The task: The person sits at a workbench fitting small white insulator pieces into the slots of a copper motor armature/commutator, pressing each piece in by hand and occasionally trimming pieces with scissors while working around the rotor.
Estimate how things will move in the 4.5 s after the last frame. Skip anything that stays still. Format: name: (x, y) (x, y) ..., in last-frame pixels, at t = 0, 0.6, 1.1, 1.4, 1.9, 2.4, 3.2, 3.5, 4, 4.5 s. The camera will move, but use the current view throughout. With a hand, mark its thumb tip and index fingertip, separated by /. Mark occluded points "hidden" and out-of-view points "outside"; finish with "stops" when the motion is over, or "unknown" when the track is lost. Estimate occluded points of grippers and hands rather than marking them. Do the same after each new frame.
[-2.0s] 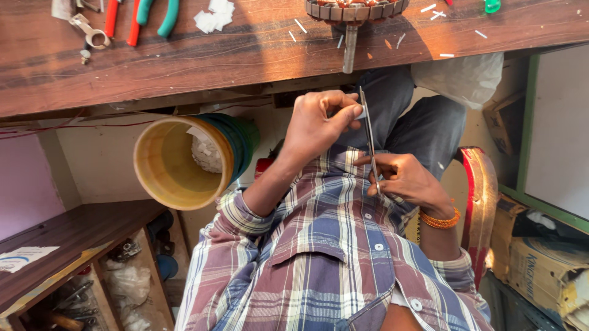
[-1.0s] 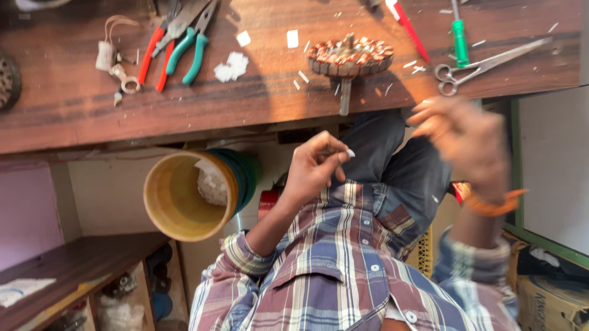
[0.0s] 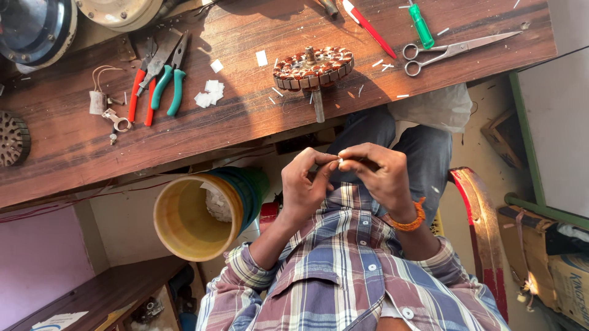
small white insulator paper piece: (341, 162) (344, 156) (348, 163) (351, 167) (338, 160) (344, 163) (355, 168) (394, 188) (391, 167) (383, 129)
left hand: (334, 163)/(334, 159) (338, 160)/(336, 154) (339, 163)/(342, 157) (346, 170)/(347, 166) (332, 165)/(329, 164) (328, 169)/(327, 160) (343, 174)/(342, 159) (335, 117)/(349, 79) (325, 81)/(319, 36) (315, 81)/(286, 22)
right hand: (343, 163)/(344, 154) (343, 155)/(344, 146) (350, 158)/(353, 154) (353, 175)/(352, 169) (341, 159)/(339, 152) (339, 163)/(339, 155) (361, 168)/(356, 166) (398, 187)/(394, 184) (394, 166)/(397, 166) (383, 124)/(396, 123)

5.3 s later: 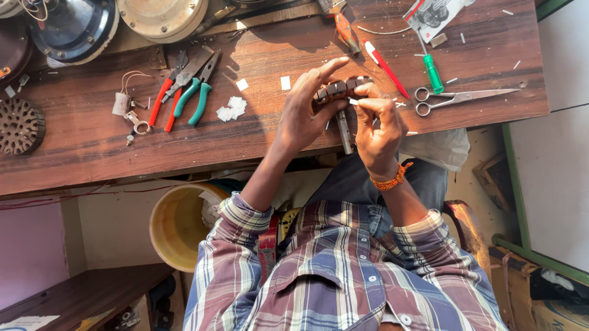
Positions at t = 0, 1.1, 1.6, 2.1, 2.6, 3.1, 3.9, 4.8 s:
copper-wound motor armature with shaft: (339, 91) (343, 94) (338, 92) (340, 92) (340, 96) (335, 91) (340, 115) (351, 114)
small white insulator paper piece: (353, 102) (361, 97) (351, 93) (354, 95) (351, 99) (350, 91) (357, 120) hidden
left hand: (342, 105)/(342, 56) (352, 103)/(356, 76) (352, 103)/(353, 75) (349, 100)/(348, 79) (349, 102)/(349, 79) (353, 98)/(342, 74) (360, 126)/(346, 101) (361, 132)/(351, 113)
right hand: (355, 102)/(363, 101) (364, 99)/(365, 96) (356, 95)/(358, 86) (359, 98)/(361, 93) (355, 106)/(353, 100) (360, 97)/(351, 95) (354, 122)/(359, 96) (355, 131)/(364, 108)

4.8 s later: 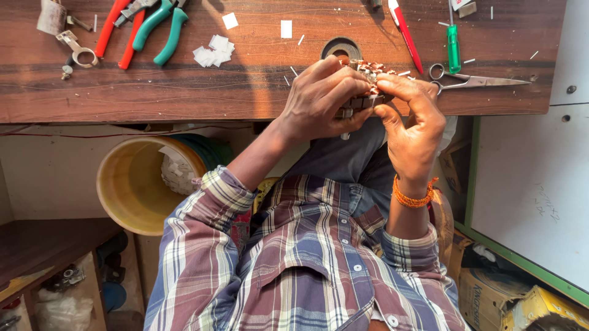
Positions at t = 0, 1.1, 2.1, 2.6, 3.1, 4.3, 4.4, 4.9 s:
steel scissors: (474, 81) (474, 81) (476, 82) (475, 93) (398, 158) (329, 189) stops
copper-wound motor armature with shaft: (365, 87) (356, 60) (353, 64) stops
small white insulator paper piece: (230, 20) (230, 20) (230, 20) (293, 115) (324, 145) (314, 159) stops
left hand: (370, 110)/(365, 87) (362, 86)/(361, 57) (239, 35)/(217, 18) (293, 133)/(288, 111) (319, 149)/(321, 135) (312, 154)/(312, 156) stops
right hand: (367, 108)/(381, 83) (449, 96)/(446, 92) (446, 107)/(440, 100) (456, 129)/(470, 122) (369, 203)/(369, 185) (336, 233)/(321, 209) (336, 235)/(319, 210) (339, 231)/(327, 219)

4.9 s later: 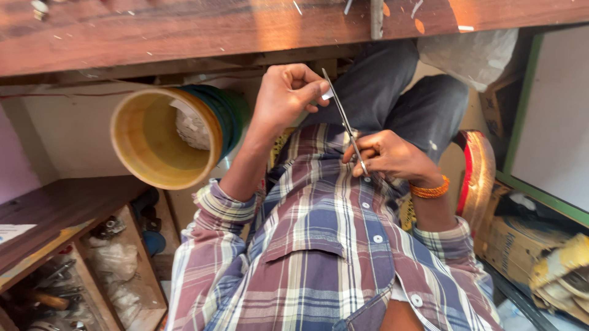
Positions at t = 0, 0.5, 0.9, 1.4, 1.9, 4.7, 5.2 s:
steel scissors: (346, 124) (361, 112) (350, 123) (349, 120) (382, 112) hidden hidden
small white insulator paper piece: (328, 94) (338, 77) (340, 87) (339, 90) (345, 84) (330, 140) (352, 119)
left hand: (327, 82)/(326, 86) (335, 75)/(335, 61) (336, 79)/(338, 75) (337, 81)/(337, 81) (338, 76)/(341, 77) (130, 62)/(91, 23) (155, 54)/(114, 33)
right hand: (359, 172)/(346, 160) (359, 173)/(342, 141) (348, 182)/(329, 145) (348, 179)/(332, 148) (394, 157)/(378, 138) (322, 125)/(328, 116) (350, 111)/(351, 101)

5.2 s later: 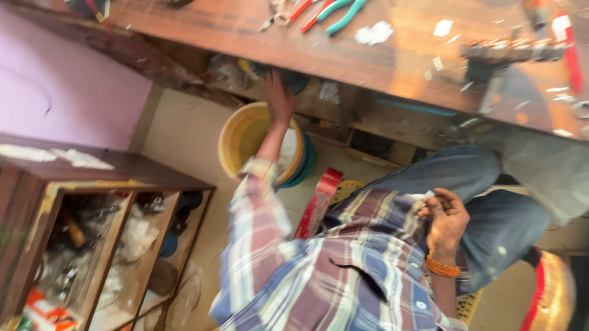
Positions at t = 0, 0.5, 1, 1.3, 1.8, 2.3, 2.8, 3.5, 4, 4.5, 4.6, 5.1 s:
small white insulator paper piece: (429, 195) (397, 182) (420, 179) (467, 173) (457, 116) (466, 99) (473, 93) (463, 97) hidden hidden hidden (452, 119)
left hand: (291, 70)/(276, 44) (429, 276)/(458, 282) (436, 168)/outside (451, 166)/(453, 190) (451, 125)/(458, 110) (457, 101)/(459, 99) (465, 102)/(468, 91) (451, 98)/(461, 86) (450, 110)/(452, 108) (451, 102)/(454, 95) (454, 101)/(459, 93) (439, 126)/(447, 113)
right hand: (429, 186)/(433, 178) (406, 186)/(404, 172) (426, 182)/(428, 172) (470, 174)/(476, 165) (459, 119)/(474, 118) (465, 103)/(480, 95) (480, 86)/(478, 95) (461, 102)/(475, 95) (458, 114)/(472, 104) (455, 111)/(466, 108) (449, 117)/(462, 113) (456, 129)/(454, 132)

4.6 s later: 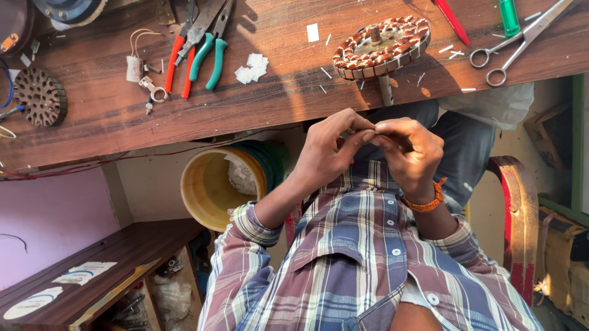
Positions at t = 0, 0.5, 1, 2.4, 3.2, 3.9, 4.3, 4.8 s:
copper-wound motor armature with shaft: (381, 49) (381, 49) (383, 50) (388, 29) (395, 25) (395, 24) (394, 52) (398, 57)
small white insulator paper piece: hidden (378, 139) (432, 116) (407, 32) (408, 33) (406, 32) (409, 61) (405, 69)
left hand: (370, 134)/(370, 126) (369, 153)/(370, 143) (369, 86)/(379, 49) (394, 45)/(409, 5) (402, 42)/(404, 8) (404, 41)/(407, 5) (410, 77)/(404, 29) (406, 69)/(388, 42)
right hand: (375, 133)/(384, 126) (385, 144)/(385, 142) (438, 122)/(432, 112) (419, 36)/(419, 27) (417, 41)/(420, 29) (421, 54)/(406, 28) (407, 62)/(417, 27) (407, 71)/(412, 38)

